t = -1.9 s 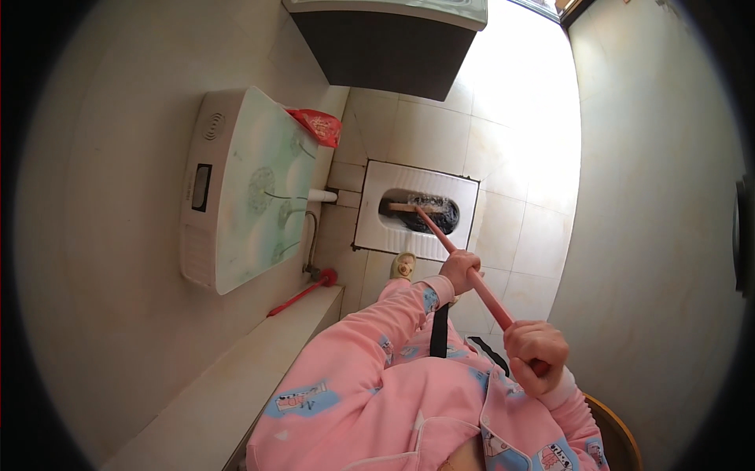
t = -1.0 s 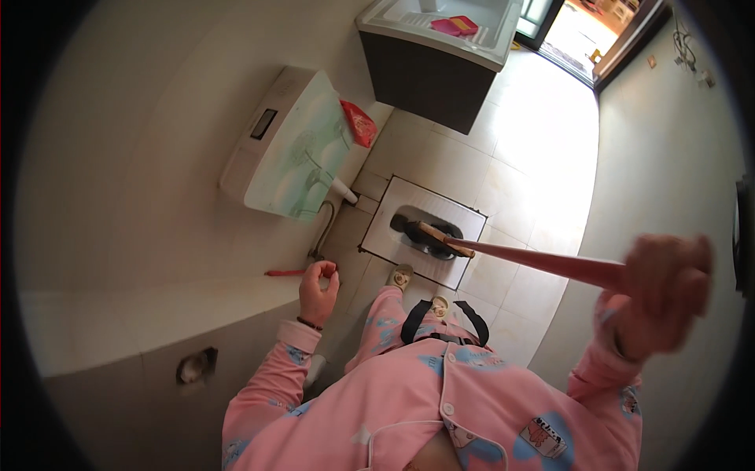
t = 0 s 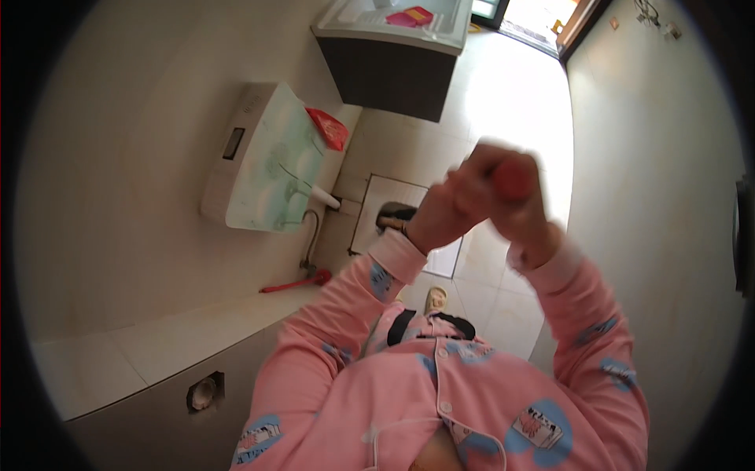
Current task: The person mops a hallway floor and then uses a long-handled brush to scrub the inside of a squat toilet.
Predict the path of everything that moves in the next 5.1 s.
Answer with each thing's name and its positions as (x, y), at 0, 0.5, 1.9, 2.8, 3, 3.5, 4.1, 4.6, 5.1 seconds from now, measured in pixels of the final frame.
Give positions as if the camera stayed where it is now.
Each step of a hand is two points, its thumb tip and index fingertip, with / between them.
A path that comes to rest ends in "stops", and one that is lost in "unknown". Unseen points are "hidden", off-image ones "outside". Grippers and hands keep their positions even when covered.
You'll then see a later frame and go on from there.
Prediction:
red-handled mop with dark head: (396, 219) (398, 214) (423, 235) (397, 237) (386, 238) (389, 236) (403, 239) (405, 219) (413, 225)
left hand: (492, 204)/(489, 185) (460, 217)/(459, 203) (487, 257)/(479, 232) (262, 423)/outside (303, 432)/outside (358, 307)/(363, 308) (377, 319)/(375, 319) stops
right hand: (453, 183)/(471, 192) (422, 202)/(437, 207) (523, 244)/(531, 249) (460, 221)/(465, 230) (440, 222)/(447, 235) (638, 227)/(622, 223) (433, 231)/(444, 243) (521, 159)/(535, 167) (436, 212)/(451, 223)

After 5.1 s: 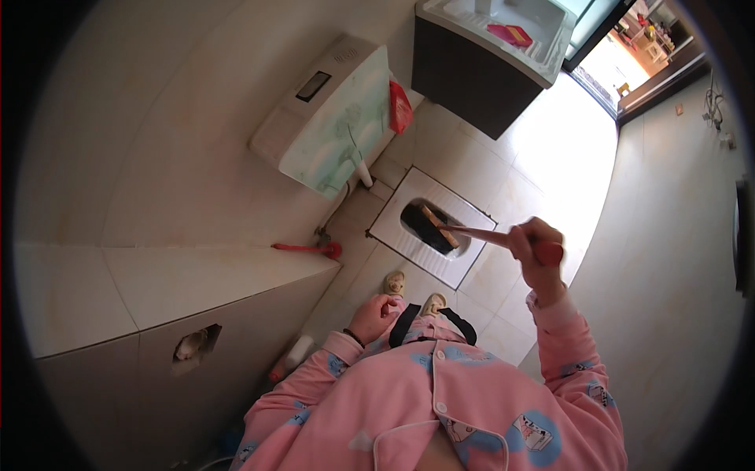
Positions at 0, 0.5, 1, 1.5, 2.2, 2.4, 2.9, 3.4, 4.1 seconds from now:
red-handled mop with dark head: (486, 235) (479, 258) (501, 249) (472, 264) (506, 271) (499, 254) (497, 249) (527, 264) (467, 262)
left hand: (399, 314)/(394, 308) (407, 310)/(401, 306) (398, 314)/(393, 310) (396, 313)/(393, 309) (399, 315)/(396, 311) (400, 313)/(397, 309) (391, 307)/(388, 304) (400, 306)/(398, 300) (515, 319)/(513, 309)
right hand: (512, 231)/(521, 246) (502, 275)/(505, 283) (577, 272)/(579, 269) (493, 297)/(498, 301) (619, 319)/(624, 299) (558, 256)/(559, 254) (568, 242)/(567, 261) unknown

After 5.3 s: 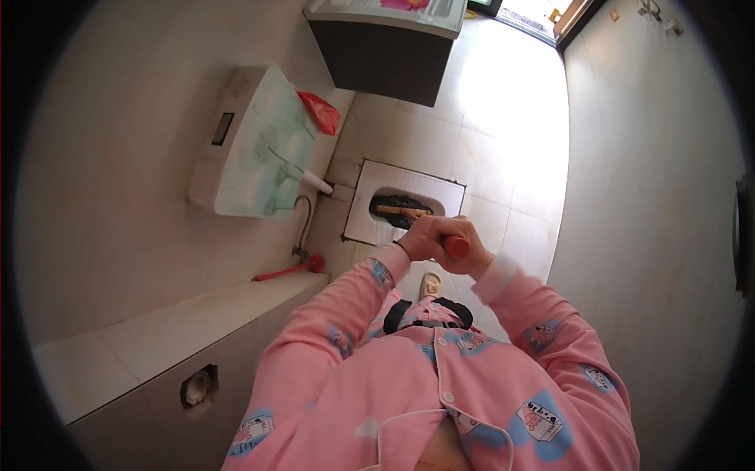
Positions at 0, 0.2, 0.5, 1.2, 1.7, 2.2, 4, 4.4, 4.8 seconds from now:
red-handled mop with dark head: (408, 213) (411, 214) (410, 221) (405, 239) (393, 227) (403, 221) (402, 225) (429, 236) (407, 231)
left hand: (458, 248)/(463, 241) (469, 246)/(475, 238) (489, 232)/(476, 230) (461, 272)/(455, 270) (478, 226)/(462, 229) (456, 235)/(450, 232) (507, 225)/(489, 228) (500, 268)/(496, 260) (466, 257)/(455, 257)
right hand: (423, 243)/(435, 243) (437, 247)/(454, 252) (490, 244)/(501, 246) (430, 294)/(444, 291) (478, 245)/(483, 244) (446, 256)/(450, 258) (546, 243)/(536, 245) (540, 269)/(551, 272) (450, 289)/(465, 285)

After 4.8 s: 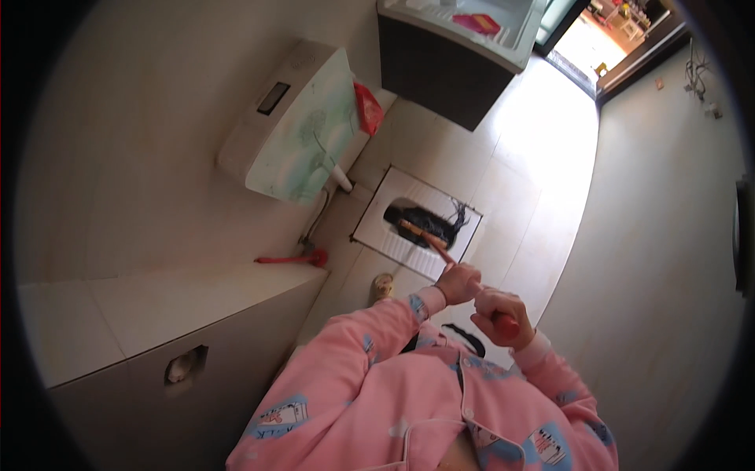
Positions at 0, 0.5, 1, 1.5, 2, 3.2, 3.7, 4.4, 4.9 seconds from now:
red-handled mop with dark head: (441, 253) (459, 248) (442, 184) (494, 219) (487, 272) (489, 200) (513, 261) (428, 277) (423, 291)
left hand: (486, 289)/(475, 287) (533, 270)/(520, 271) (475, 210)/(467, 215) (526, 266)/(522, 260) (514, 321)/(509, 319) (507, 242)/(509, 236) (520, 316)/(519, 313) (449, 341)/(452, 340) (440, 339)/(442, 337)
right hand: (479, 320)/(494, 319) (563, 321)/(573, 325) (493, 273)/(506, 272) (556, 319)/(568, 321) (541, 385)/(556, 388) (546, 305)/(557, 305) (551, 382)/(560, 388) (519, 414)/(519, 417) (520, 394)/(515, 400)

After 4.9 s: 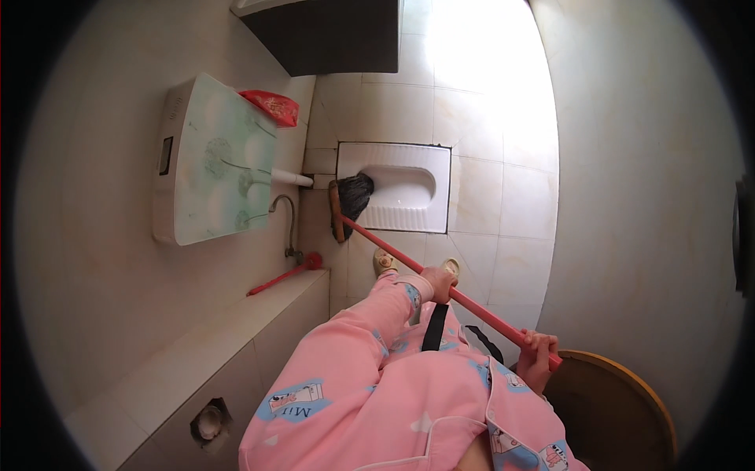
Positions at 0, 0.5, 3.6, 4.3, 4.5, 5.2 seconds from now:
red-handled mop with dark head: (401, 258) (481, 248) (378, 215) (336, 214) (314, 220) (343, 222)
left hand: (446, 298)/(449, 295) (519, 288)/(522, 284) (519, 251)/(495, 247) (456, 250)/(439, 244) (495, 261)/(475, 256) (426, 249)/(415, 243)
right hand: (547, 338)/(543, 347) (619, 355)/(614, 360) unknown

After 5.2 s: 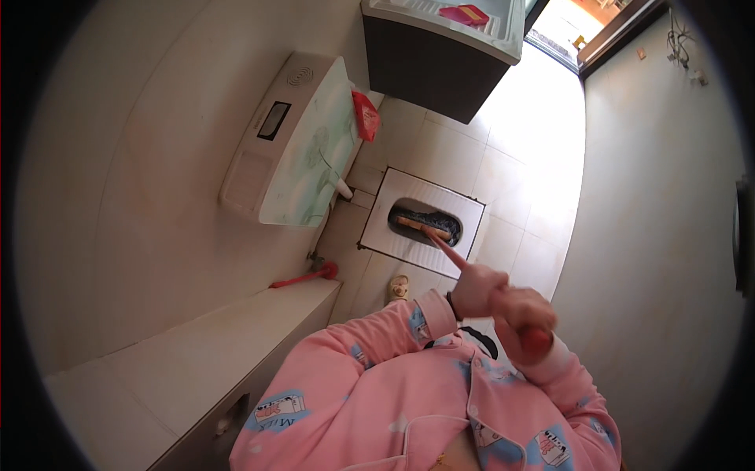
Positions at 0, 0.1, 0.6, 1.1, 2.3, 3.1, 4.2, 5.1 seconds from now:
red-handled mop with dark head: (453, 256) (453, 249) (485, 247) (463, 256) (471, 256) (485, 264) (465, 255) (481, 268)
left hand: (501, 294)/(491, 286) (501, 283)/(491, 278) (572, 272)/(563, 267) (520, 294)/(508, 295) (527, 271)/(521, 269) (554, 279)/(545, 276) (509, 272)/(496, 273) (527, 292)/(514, 289)
right hand: (486, 314)/(501, 318) (486, 303)/(499, 307) (605, 323)/(594, 303) (511, 300)/(515, 309) (537, 293)/(540, 294) (584, 322)/(595, 321) (513, 317)/(525, 316) (555, 326)/(564, 331)

